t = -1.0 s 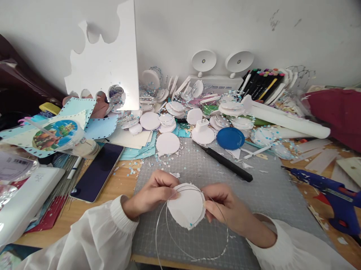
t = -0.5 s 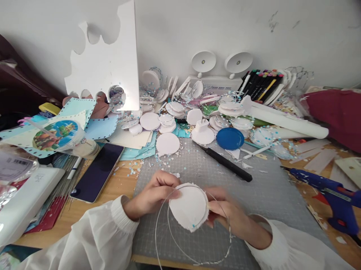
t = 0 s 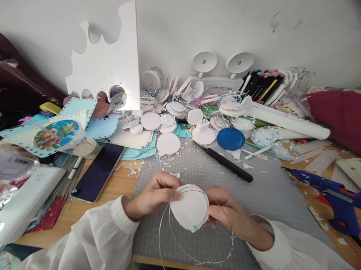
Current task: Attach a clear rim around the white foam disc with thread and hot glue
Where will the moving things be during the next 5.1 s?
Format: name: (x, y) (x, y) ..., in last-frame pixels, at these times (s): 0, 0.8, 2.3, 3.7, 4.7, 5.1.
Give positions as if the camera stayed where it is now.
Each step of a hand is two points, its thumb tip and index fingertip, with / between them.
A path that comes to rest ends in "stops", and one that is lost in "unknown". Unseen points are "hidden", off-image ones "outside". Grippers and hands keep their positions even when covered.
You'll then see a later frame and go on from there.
white foam disc with wire loops: (190, 208) (187, 202) (194, 202) (193, 218) stops
left hand: (183, 197)/(170, 204) (180, 192)/(165, 198) (175, 190)/(182, 193) (177, 269)/(206, 197) (181, 258)/(203, 200) (172, 265)/(204, 202)
right hand: (199, 211)/(203, 222) (202, 204)/(207, 213) (203, 187)/(207, 209) (202, 202)/(202, 199) (201, 201)/(203, 205) (201, 200)/(206, 200)

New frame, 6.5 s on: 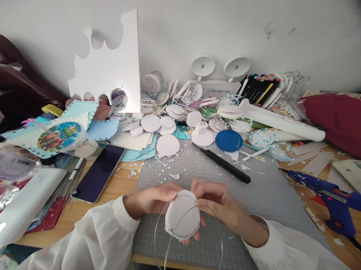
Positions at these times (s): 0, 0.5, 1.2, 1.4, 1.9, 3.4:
white foam disc with wire loops: (183, 214) (185, 198) (178, 167) (181, 167) (188, 183) (189, 183)
left hand: (178, 193)/(204, 226) (172, 221)/(195, 178) (178, 184)/(176, 153) (182, 187)/(179, 156) (184, 208)/(187, 168) (177, 176)/(194, 165)
right hand: (196, 203)/(197, 212) (215, 170)/(208, 169) (207, 185)/(200, 186) (203, 193)/(198, 189) (202, 206)/(187, 200) (212, 195)/(202, 195)

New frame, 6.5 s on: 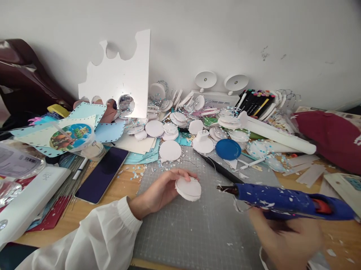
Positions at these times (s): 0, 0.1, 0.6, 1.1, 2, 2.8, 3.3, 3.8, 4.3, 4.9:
blue hot glue gun: (288, 204) (273, 197) (297, 182) (319, 169) (239, 174) (249, 190) (247, 196) (247, 198) (248, 200) (251, 198)
left hand: (183, 177)/(189, 181) (183, 176)/(191, 180) (185, 181)/(197, 174) (191, 181)/(200, 184) (195, 193)/(189, 166) (189, 202)/(181, 172) (191, 205)/(179, 172) (193, 202)/(178, 173) stops
right hand: (249, 197)/(258, 209) (239, 193)/(247, 201) unknown

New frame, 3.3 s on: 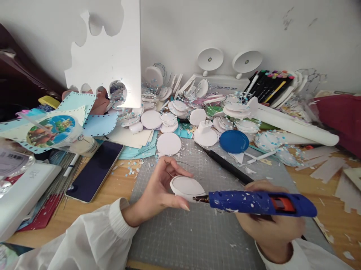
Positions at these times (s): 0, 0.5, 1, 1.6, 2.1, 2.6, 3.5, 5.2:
white foam disc with wire loops: (188, 189) (187, 187) (186, 186) (187, 185) (186, 185) (185, 185) (185, 187) (191, 198)
blue hot glue gun: (261, 204) (260, 206) (260, 207) (264, 205) (269, 204) (271, 203) (269, 202) (330, 203)
left hand: (189, 212)/(176, 170) (191, 209)/(175, 171) (192, 208)/(174, 170) (191, 207)/(174, 168) (190, 209)/(174, 168) (187, 205)/(174, 168) (184, 201)/(176, 169) (179, 200)/(190, 170)
right hand: (233, 193)/(245, 200) (235, 191)/(247, 198) (238, 191)/(249, 197) (244, 191)/(252, 199) (249, 188)/(257, 203) (253, 191)/(255, 201) (252, 188)/(255, 195) unknown

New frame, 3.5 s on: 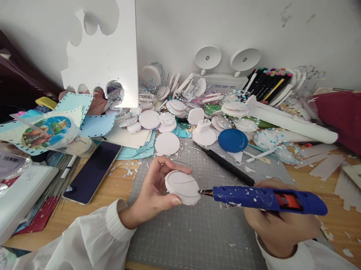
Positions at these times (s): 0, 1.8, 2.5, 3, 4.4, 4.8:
white foam disc with wire loops: (183, 187) (188, 199) stops
blue hot glue gun: (268, 201) (329, 201) stops
left hand: (181, 202)/(173, 170) (176, 201)/(188, 170) (174, 187)/(195, 165) (171, 188)/(193, 179) (174, 189)/(194, 182) (176, 187)/(196, 183)

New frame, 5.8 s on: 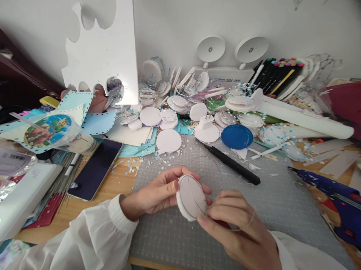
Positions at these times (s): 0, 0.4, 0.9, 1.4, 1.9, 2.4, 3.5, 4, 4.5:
left hand: (176, 184)/(197, 180) (179, 183)/(196, 176) (181, 185)/(199, 181) (184, 185)/(203, 184) (185, 188)/(204, 185) (180, 184)/(198, 179) (187, 210)/(202, 165) (186, 214)/(207, 176) (179, 240)/(204, 168)
right hand: (209, 210)/(200, 224) (218, 210)/(206, 219) (212, 206)/(205, 221) (210, 206)/(203, 223) (209, 211)/(210, 224) (218, 205)/(208, 216) (219, 193)/(215, 205) (209, 198)/(206, 181) (225, 182)/(218, 192)

